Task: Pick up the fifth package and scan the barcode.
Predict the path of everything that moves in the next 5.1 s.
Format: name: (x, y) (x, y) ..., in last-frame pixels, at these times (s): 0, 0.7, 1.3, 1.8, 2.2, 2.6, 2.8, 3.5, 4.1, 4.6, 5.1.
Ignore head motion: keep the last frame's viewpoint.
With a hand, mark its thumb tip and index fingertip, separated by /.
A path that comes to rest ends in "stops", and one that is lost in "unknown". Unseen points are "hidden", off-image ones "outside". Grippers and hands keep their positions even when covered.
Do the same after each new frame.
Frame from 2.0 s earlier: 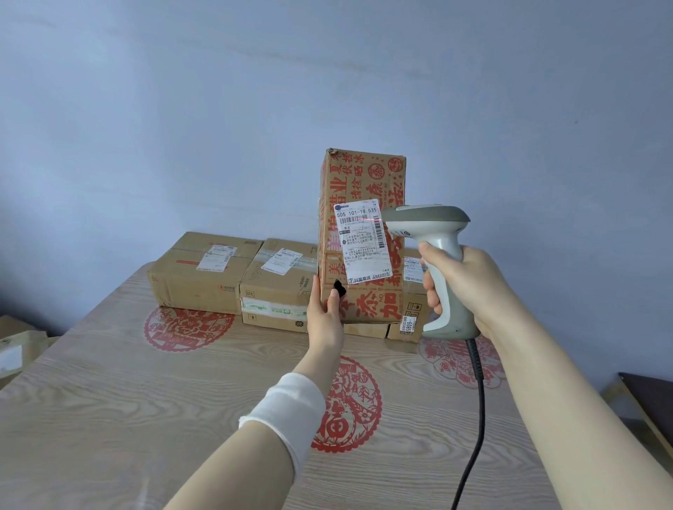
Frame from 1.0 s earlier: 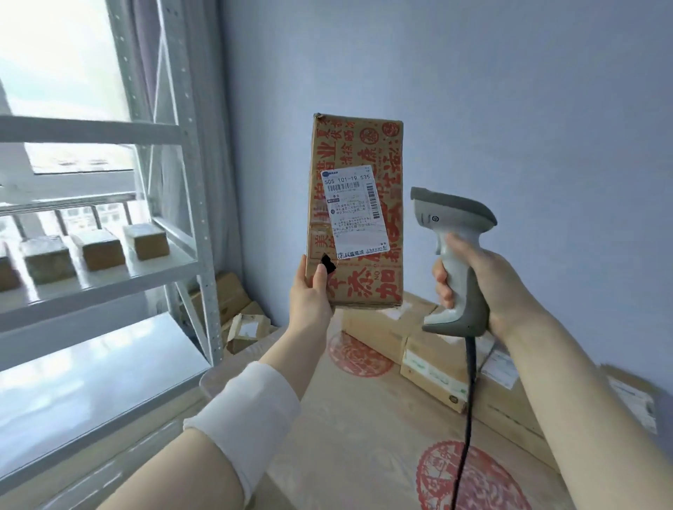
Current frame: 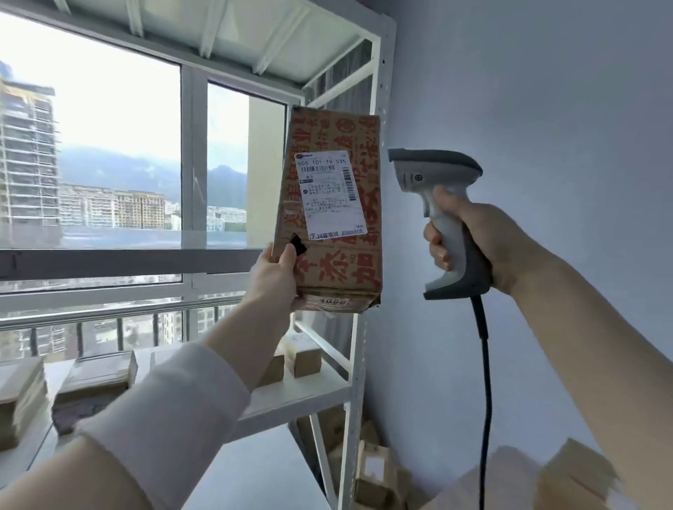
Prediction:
cardboard box with red printed characters: (331, 208) (301, 182) (295, 182) (311, 210) (309, 222) (308, 222) (308, 222) (296, 220) stops
gray corded barcode scanner: (447, 223) (365, 198) (338, 187) (346, 201) (342, 215) (344, 215) (343, 215) (327, 212) stops
left hand: (290, 242)/(295, 242) (278, 192)/(280, 212) (294, 193)/(287, 198) (305, 205)/(292, 212) (303, 209)/(284, 218) (302, 215)/(270, 201) (308, 222)/(278, 207) (295, 223)/(280, 219) (292, 223)/(277, 219) stops
right hand: (429, 186)/(431, 226) (346, 183)/(351, 192) (318, 190)/(323, 185) (331, 202)/(335, 202) (326, 211)/(330, 214) (328, 211)/(335, 215) (324, 212)/(335, 215) (311, 214)/(320, 216) stops

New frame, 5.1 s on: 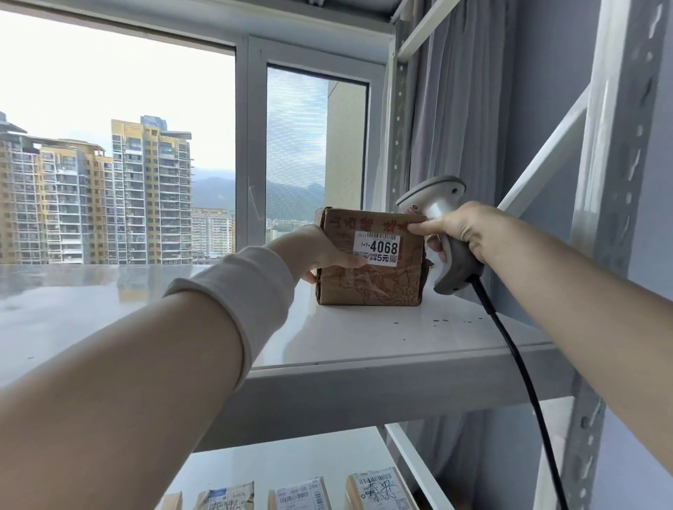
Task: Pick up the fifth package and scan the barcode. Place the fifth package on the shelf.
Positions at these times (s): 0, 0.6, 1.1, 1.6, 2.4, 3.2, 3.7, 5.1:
cardboard box with red printed characters: (370, 257) (358, 285) stops
gray corded barcode scanner: (446, 233) outside hidden hidden hidden hidden hidden hidden
left hand: (365, 262)/(333, 251) (452, 210)/(415, 201) unknown
right hand: (407, 235)/(432, 240) (629, 237)/(639, 261) unknown

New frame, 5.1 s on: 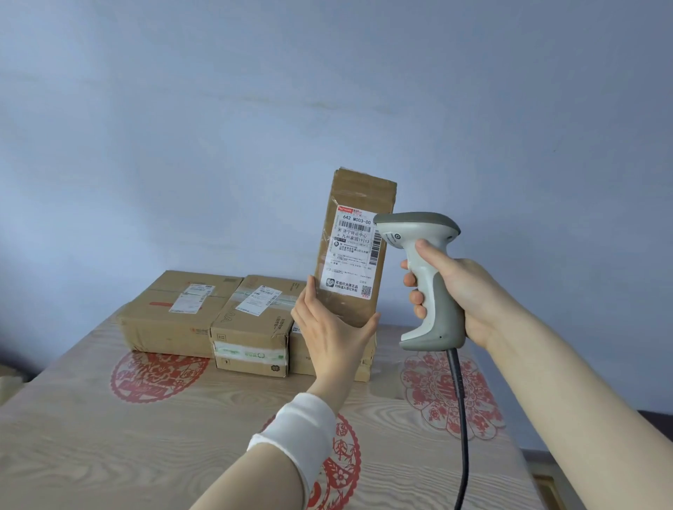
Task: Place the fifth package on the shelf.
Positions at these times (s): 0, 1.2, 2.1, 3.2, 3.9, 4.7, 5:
narrow cardboard box with 6085 sticker: (355, 247) (327, 235) outside hidden hidden hidden hidden
gray corded barcode scanner: (429, 279) (419, 246) outside hidden hidden hidden hidden
left hand: (376, 311)/(306, 276) (354, 296)/(279, 263) unknown
right hand: (412, 241)/(398, 267) (399, 204)/(386, 231) unknown

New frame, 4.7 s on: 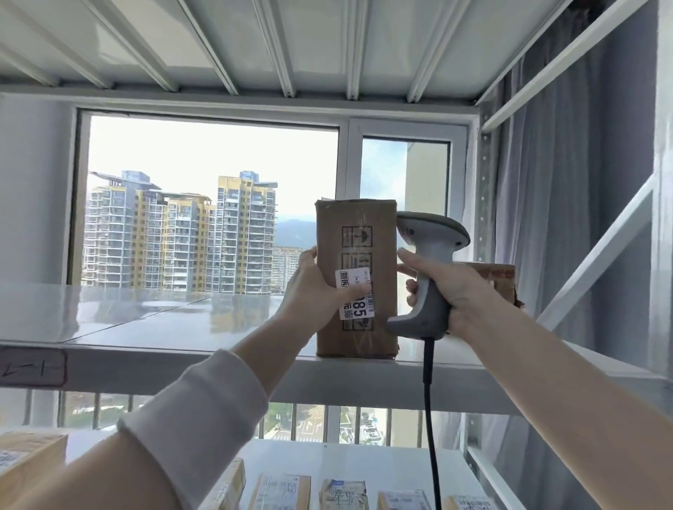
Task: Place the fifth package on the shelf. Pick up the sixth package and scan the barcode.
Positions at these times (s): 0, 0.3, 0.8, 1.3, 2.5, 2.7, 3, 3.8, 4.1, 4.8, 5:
gray corded barcode scanner: (430, 273) (418, 275) (403, 275) (402, 274) hidden hidden hidden hidden hidden hidden hidden
left hand: (370, 288)/(328, 253) (365, 284)/(330, 264) (354, 280)/(323, 260) (354, 280)/(323, 258) unknown
right hand: (392, 252)/(399, 265) (382, 256)/(390, 267) (374, 256)/(383, 268) (379, 257)/(384, 267) unknown

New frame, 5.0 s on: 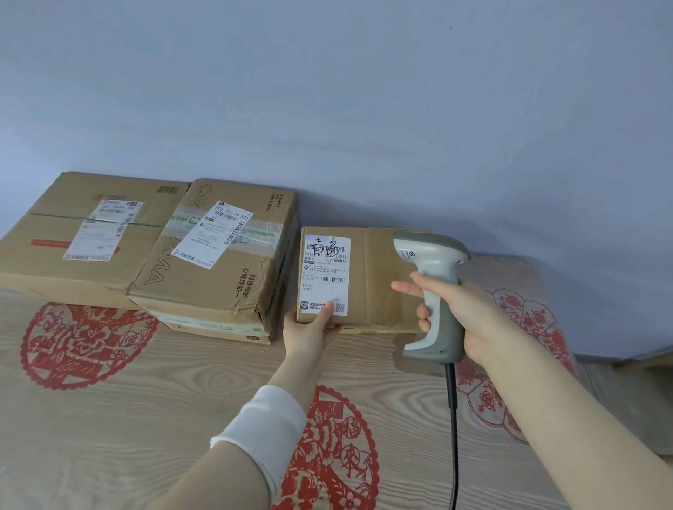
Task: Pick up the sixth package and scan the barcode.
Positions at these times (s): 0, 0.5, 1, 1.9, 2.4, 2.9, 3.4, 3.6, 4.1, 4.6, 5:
wide cardboard box with handwriting on its label: (365, 279) (369, 255) (396, 223) (436, 169) (412, 169) (351, 130) outside hidden hidden hidden hidden
gray corded barcode scanner: (437, 297) (462, 320) (449, 462) hidden hidden hidden hidden hidden hidden hidden hidden
left hand: (334, 305)/(317, 303) (329, 309)/(302, 299) (300, 331)/(262, 296) (296, 370)/(223, 289) (249, 371)/(188, 290) (81, 403)/(47, 298) unknown
right hand: (406, 275)/(407, 275) (424, 291)/(416, 293) (375, 388)/(367, 453) unknown

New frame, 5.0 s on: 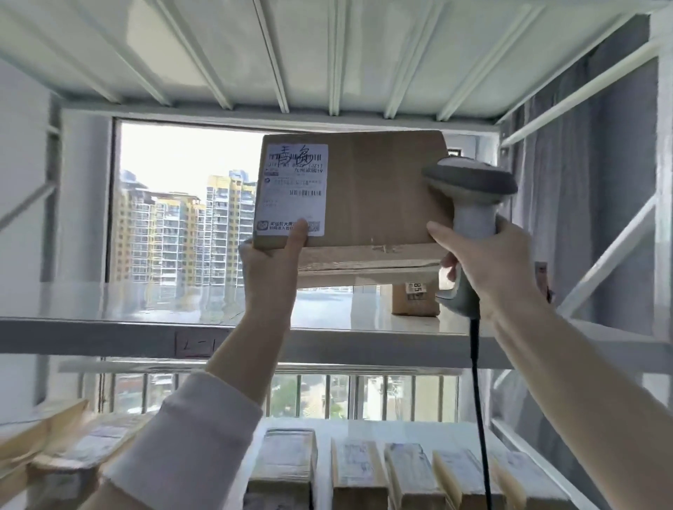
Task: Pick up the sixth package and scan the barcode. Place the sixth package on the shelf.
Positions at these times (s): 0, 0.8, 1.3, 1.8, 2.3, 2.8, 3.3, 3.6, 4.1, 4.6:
wide cardboard box with handwriting on its label: (352, 205) (309, 272) (311, 283) (317, 282) (317, 279) (322, 277) (321, 277) (321, 276) (303, 277) hidden
gray corded barcode scanner: (471, 233) (381, 251) (379, 249) (383, 236) (366, 243) (358, 246) (363, 249) (363, 252) (442, 279) hidden
left hand: (303, 220)/(277, 230) (275, 240)/(239, 260) (292, 267)/(241, 264) (298, 273)/(246, 244) (303, 271)/(259, 241) (306, 271)/(264, 244) (306, 270)/(260, 240) (308, 273)/(262, 246) (371, 234)/(361, 229) outside
right hand: (427, 220)/(449, 230) (353, 252)/(371, 254) (354, 244)/(369, 253) (356, 228)/(358, 233) (343, 232)/(345, 235) (335, 235)/(338, 240) (343, 238)/(345, 242) (343, 242)/(345, 245) (415, 259)/(418, 269) unknown

